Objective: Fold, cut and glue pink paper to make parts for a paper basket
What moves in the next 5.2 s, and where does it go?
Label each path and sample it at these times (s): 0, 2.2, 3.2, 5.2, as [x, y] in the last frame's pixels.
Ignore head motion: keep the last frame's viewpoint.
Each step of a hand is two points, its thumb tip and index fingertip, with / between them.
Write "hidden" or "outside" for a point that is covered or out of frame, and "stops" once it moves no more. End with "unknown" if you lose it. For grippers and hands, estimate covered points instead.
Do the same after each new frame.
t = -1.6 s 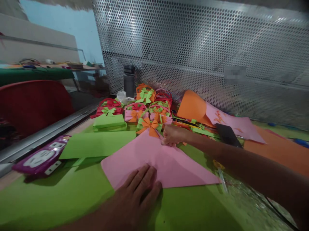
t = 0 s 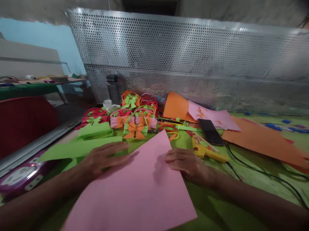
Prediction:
folded pink paper sheet: [140, 189] [147, 166] [149, 167] [154, 164]
left hand: [121, 154]/[130, 152] [123, 174]/[118, 176] [120, 181]/[121, 152] [111, 187]/[142, 184]
right hand: [171, 168]/[169, 172] [174, 166]/[173, 153] [174, 168]/[174, 152] [180, 171]/[166, 161]

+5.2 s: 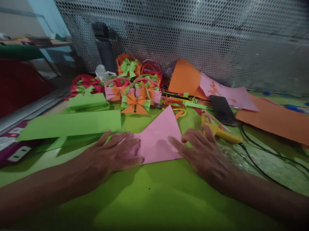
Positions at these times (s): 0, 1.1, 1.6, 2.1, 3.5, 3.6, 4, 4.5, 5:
folded pink paper sheet: [155, 141] [154, 140] [152, 141] [152, 140] [151, 134] [152, 134] [153, 132] [161, 137] [173, 138]
left hand: [109, 161]/[142, 160] [127, 164]/[145, 160] unknown
right hand: [185, 150]/[170, 139] [183, 164]/[167, 156] [179, 167]/[167, 162] [188, 162]/[178, 159] [176, 151]/[184, 150] [179, 149]/[188, 149] [188, 144]/[196, 143] [182, 144]/[183, 148] [165, 168]/[160, 165]

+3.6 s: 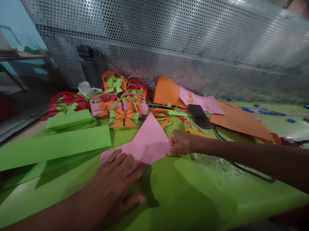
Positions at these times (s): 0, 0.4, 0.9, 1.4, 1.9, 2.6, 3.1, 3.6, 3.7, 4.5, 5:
folded pink paper sheet: [143, 145] [144, 143] [152, 147] [162, 146] [164, 145] [161, 147] [159, 147] [166, 145] [163, 145] [147, 151] [147, 150]
left hand: [146, 198]/[145, 168] [140, 193]/[145, 166] [133, 187]/[148, 171] [131, 165]/[142, 160] [146, 165]/[135, 170] [133, 166]/[124, 168] [116, 159]/[99, 164] [155, 167]/[154, 151] [163, 188]/[170, 147] [157, 184]/[166, 159] [161, 179]/[167, 169]
right hand: [169, 156]/[176, 155] [176, 150]/[183, 148] [171, 150]/[173, 154] [158, 177]/[154, 174] [157, 178]/[153, 176] [156, 182]/[151, 174] [156, 182]/[155, 180] [158, 187]/[155, 180] [163, 188]/[158, 183] [168, 159]/[166, 160] [170, 117]/[169, 113]

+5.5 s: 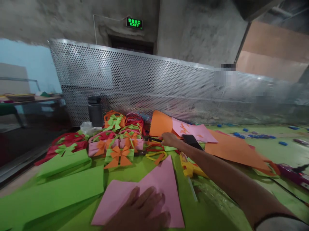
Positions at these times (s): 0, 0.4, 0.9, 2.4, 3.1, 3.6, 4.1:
folded pink paper sheet: [144, 196] [143, 194] [143, 194] [140, 203] [138, 205] [138, 207] [139, 208]
black and yellow utility knife: [156, 140] [155, 140] [164, 131] [199, 186] [201, 200] [199, 187] [172, 168]
left hand: [157, 227]/[166, 215] [157, 225]/[167, 213] outside/[167, 215] outside/[158, 202] outside/[158, 202] unknown

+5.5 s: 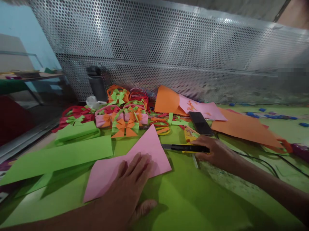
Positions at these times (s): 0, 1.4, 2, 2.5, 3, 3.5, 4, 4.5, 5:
folded pink paper sheet: [133, 165] [139, 163] stops
black and yellow utility knife: [185, 148] [193, 167] [193, 169] [193, 169] [192, 168] [189, 169] stops
left hand: [152, 200]/[154, 163] [154, 161]/[162, 153] [155, 159]/[162, 152] [155, 160]/[163, 152] [154, 160]/[162, 152] [155, 161]/[163, 153] [157, 162]/[163, 154] stops
right hand: [196, 152]/[189, 146] [207, 171]/[195, 163] [210, 172]/[197, 164] [210, 173]/[197, 164] [207, 170]/[195, 164] [201, 171]/[189, 165] [201, 172]/[189, 165] [203, 174]/[191, 167] [203, 176]/[191, 168]

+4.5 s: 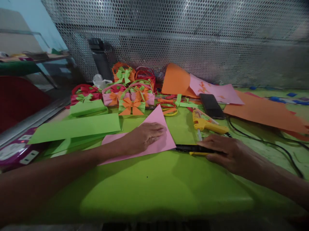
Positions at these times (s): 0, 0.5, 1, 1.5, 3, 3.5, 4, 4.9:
black and yellow utility knife: [195, 149] [194, 148] [195, 152] [196, 153] [186, 150] [181, 151] [175, 153] [169, 154]
left hand: [161, 138]/[168, 133] [162, 139]/[168, 132] [162, 139]/[167, 132] [164, 145]/[169, 132] stops
right hand: [207, 153]/[195, 145] [207, 153]/[195, 146] [208, 156]/[197, 149] [208, 156]/[196, 149] [199, 152]/[187, 147] unknown

